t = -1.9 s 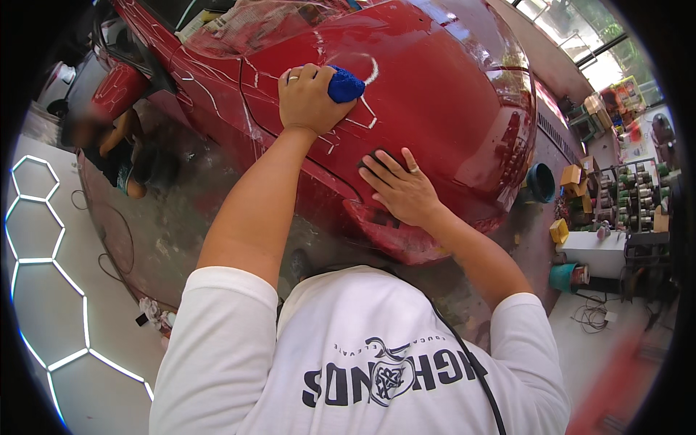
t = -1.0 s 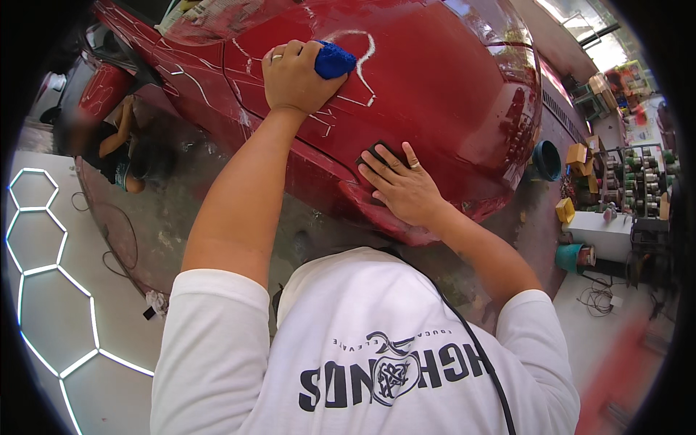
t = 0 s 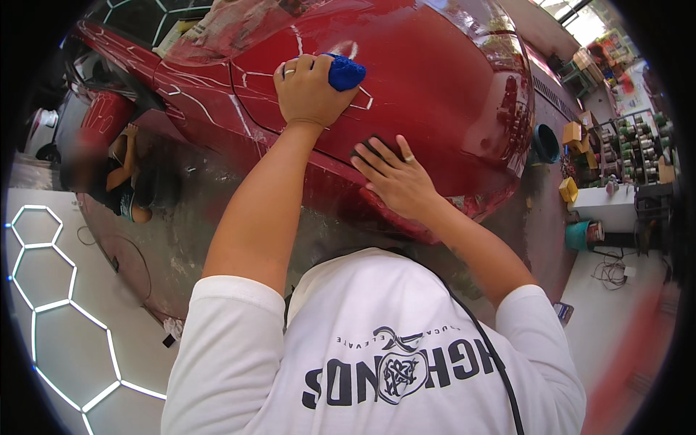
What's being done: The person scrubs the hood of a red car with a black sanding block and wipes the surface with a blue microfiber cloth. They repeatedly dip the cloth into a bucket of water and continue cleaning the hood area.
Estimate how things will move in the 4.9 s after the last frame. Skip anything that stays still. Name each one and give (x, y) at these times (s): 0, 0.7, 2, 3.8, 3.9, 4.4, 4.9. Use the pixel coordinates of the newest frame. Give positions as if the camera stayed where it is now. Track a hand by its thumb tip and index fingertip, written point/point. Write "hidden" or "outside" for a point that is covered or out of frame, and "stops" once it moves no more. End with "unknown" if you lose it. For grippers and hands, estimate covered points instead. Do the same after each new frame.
blue microfiber cloth: (344, 73) (316, 73) (353, 64) (377, 91) (372, 90) (383, 86) (380, 86)
black sanding block: (373, 151) (499, 275) (478, 320) (507, 172) (499, 169) (474, 177) (443, 171)
left hand: (352, 80)/(329, 62) (327, 83)/(310, 61) (360, 72)/(346, 47) (383, 96)/(365, 73) (381, 95)/(362, 72) (392, 91)/(371, 70) (387, 90)/(368, 70)
right hand: (373, 189)/(359, 164) (508, 278)/(504, 271) (482, 320)/(482, 314) (511, 180)/(503, 164) (503, 186)/(500, 163) (481, 191)/(464, 185) (458, 189)/(439, 179)

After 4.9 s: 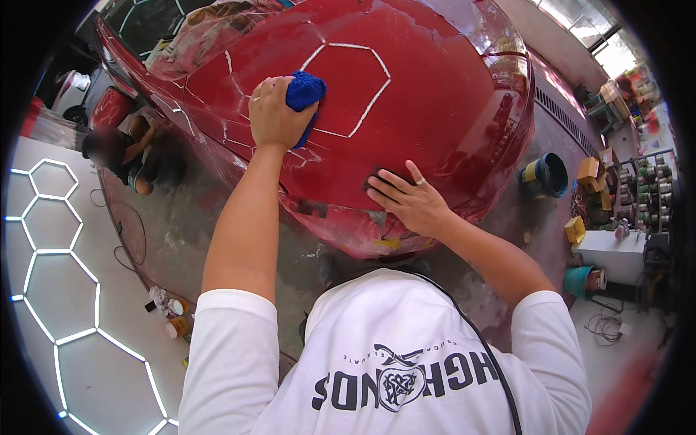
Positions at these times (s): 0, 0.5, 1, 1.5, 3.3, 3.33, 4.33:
blue microfiber cloth: (304, 94) (308, 93) (308, 91) (307, 93) (302, 98) (304, 97) (390, 163)
black sanding block: (378, 184) (345, 172) (351, 187) (349, 190) (373, 188) (398, 199) (478, 255)
left hand: (312, 98)/(291, 79) (316, 99)/(295, 78) (313, 98)/(295, 76) (313, 101)/(293, 77) (309, 105)/(291, 81) (309, 105)/(291, 81) (382, 179)/(399, 160)
right hand: (395, 205)/(370, 191) (358, 199)/(337, 182) (363, 215)/(342, 199) (365, 219)/(343, 202) (376, 210)/(356, 195) (397, 215)/(377, 200) (474, 255)/(480, 253)

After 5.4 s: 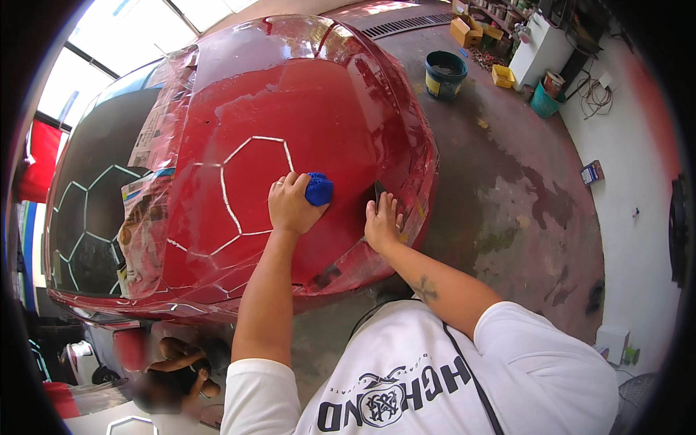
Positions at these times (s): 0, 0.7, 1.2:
black sanding block: (378, 196) (394, 185) (419, 153)
right hand: (373, 193)/(390, 187) (385, 185)/(397, 174) (413, 151)/(409, 155)

